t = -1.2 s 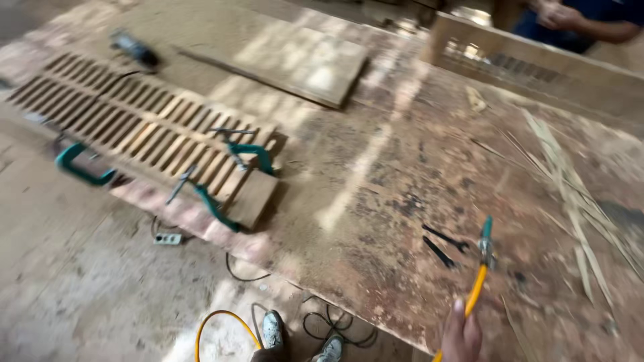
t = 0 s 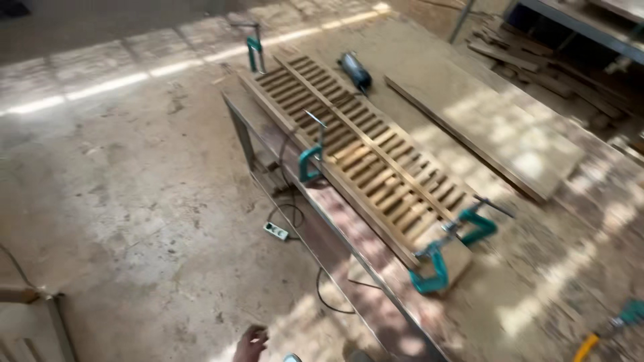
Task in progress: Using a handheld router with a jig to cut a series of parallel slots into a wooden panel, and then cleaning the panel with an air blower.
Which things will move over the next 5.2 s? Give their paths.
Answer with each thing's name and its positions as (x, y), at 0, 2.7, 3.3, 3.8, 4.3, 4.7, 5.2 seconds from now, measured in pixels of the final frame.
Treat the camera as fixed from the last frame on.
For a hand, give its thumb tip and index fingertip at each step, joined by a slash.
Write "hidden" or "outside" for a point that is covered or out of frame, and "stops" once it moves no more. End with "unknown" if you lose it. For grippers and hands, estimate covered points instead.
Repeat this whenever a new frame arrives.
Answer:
teal and silver handheld router: (355, 71) (338, 99) (324, 46) (205, 4) (186, 119) (226, 71) (248, 30)

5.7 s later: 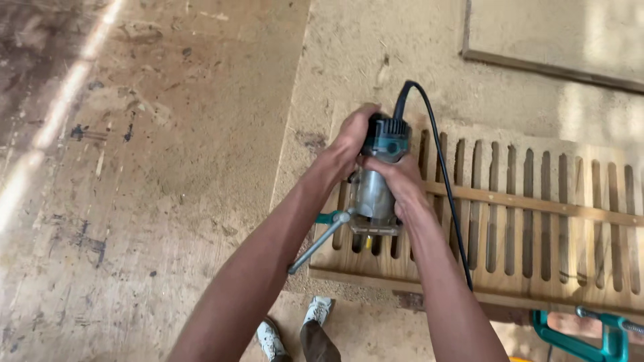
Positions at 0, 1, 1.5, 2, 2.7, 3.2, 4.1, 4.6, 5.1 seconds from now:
left hand: (389, 107)/(394, 121) (383, 107)/(397, 117) (384, 99)/(394, 117) (376, 99)/(396, 115) (381, 99)/(399, 113) (375, 94)/(397, 112) (379, 99)/(385, 116) stops
right hand: (350, 160)/(370, 156) (367, 157)/(372, 152) (366, 151)/(378, 151) (365, 152)/(372, 147) (366, 153)/(372, 147) (364, 153)/(370, 146) stops

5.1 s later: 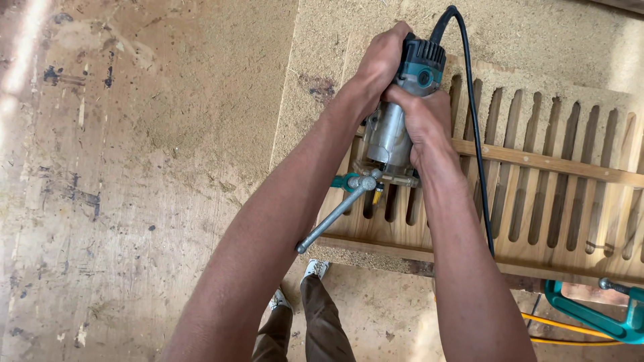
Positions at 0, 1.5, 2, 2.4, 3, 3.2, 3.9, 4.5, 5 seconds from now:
teal and silver handheld router: (404, 108) (404, 109) (413, 111) (408, 115) (411, 127) (412, 126) (417, 150) (419, 173) (424, 180)
left hand: (406, 30)/(409, 51) (287, 215)/(303, 209) (380, 187)/(355, 171) (372, 188)/(367, 167) (369, 195)/(369, 174) (368, 197)/(366, 176) (365, 208)/(361, 168) (361, 219)/(351, 162) (362, 222)/(355, 173)
right hand: (383, 95)/(391, 87) (382, 95)/(401, 98) (384, 98)/(404, 97) (388, 103)/(402, 99) (389, 110)/(401, 109) (392, 113)/(403, 108) (387, 140)/(398, 126) (387, 171)/(409, 151) (391, 174)/(432, 159)

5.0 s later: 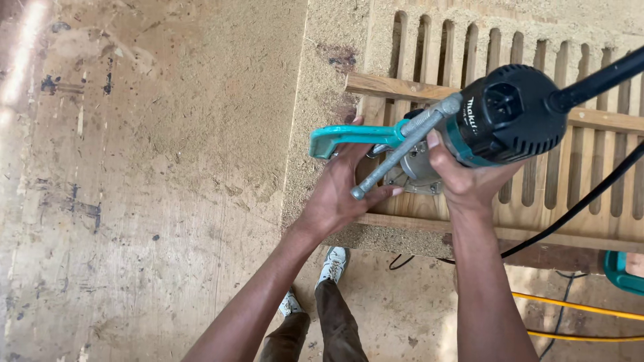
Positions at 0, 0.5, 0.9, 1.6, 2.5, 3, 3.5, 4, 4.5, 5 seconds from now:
teal and silver handheld router: (478, 131) (475, 136) (471, 134) (469, 122) (464, 106) (456, 103) (440, 112) (442, 115) (443, 115) (444, 121)
left hand: (402, 191)/(390, 135) (393, 189)/(389, 133) (393, 185)/(384, 127) (391, 177)/(390, 126) (389, 158)/(380, 108) (390, 159)/(384, 110) (402, 161)/(388, 106) (400, 158)/(390, 113) (405, 157)/(391, 111) (394, 146)/(391, 112)
right hand: (435, 131)/(488, 103) (432, 137)/(478, 104) (435, 136)/(480, 93) (488, 122)/(449, 98) (405, 105)/(430, 74) (392, 116)/(410, 88) (405, 112)/(431, 92) (418, 113)/(448, 86) (423, 113)/(450, 87) (422, 118)/(447, 90)

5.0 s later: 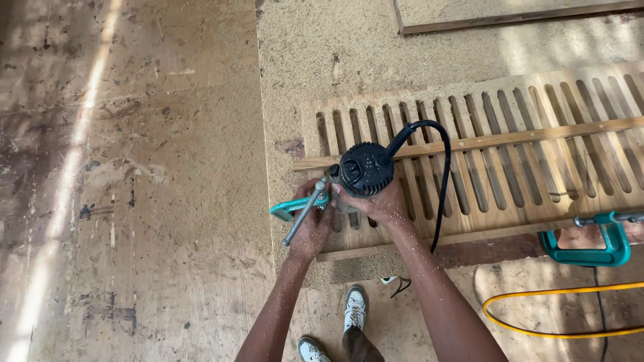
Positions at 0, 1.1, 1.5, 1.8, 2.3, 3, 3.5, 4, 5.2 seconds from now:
teal and silver handheld router: (359, 178) (359, 187) (361, 189) (363, 195) (364, 198) (367, 210) (366, 194) (368, 202) (364, 201)
left hand: (336, 201)/(328, 179) (331, 199)/(328, 178) (332, 201)/(329, 179) (334, 200)/(322, 175) (332, 202)/(318, 177) (333, 204)/(331, 191) (376, 276)/(384, 245) (353, 266)/(313, 200) (375, 278)/(374, 250)
right hand: (337, 183)/(349, 161) (336, 196)/(349, 173) (334, 203)/(351, 182) (337, 209)/(353, 187) (339, 209)/(355, 180) (338, 219)/(351, 196) (342, 203)/(349, 184) (338, 213)/(350, 190) (343, 213)/(349, 192)

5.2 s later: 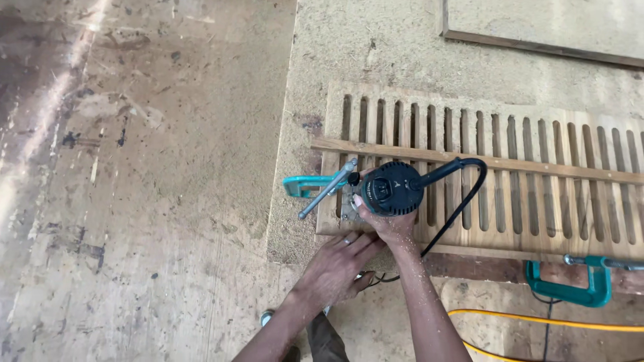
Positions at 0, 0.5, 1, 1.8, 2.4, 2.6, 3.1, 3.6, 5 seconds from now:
teal and silver handheld router: (380, 192) (382, 205) (381, 209) (378, 214) (376, 216) (375, 216) (381, 216) (382, 215) (384, 185)
left hand: (371, 269)/(377, 241) (348, 256)/(324, 187) (347, 249)/(334, 179) (351, 250)/(338, 190) (353, 257)/(345, 190) (355, 254)/(343, 185) (351, 255)/(342, 194) (351, 254)/(342, 195) (321, 226)/(339, 213)
right hand: (356, 199)/(367, 179) (353, 208)/(364, 191) (353, 211)/(369, 191) (351, 219)/(369, 195) (351, 219)/(363, 201) (348, 221)/(362, 203) (340, 223)/(372, 193) (343, 218)/(372, 191) (397, 179)/(377, 170)

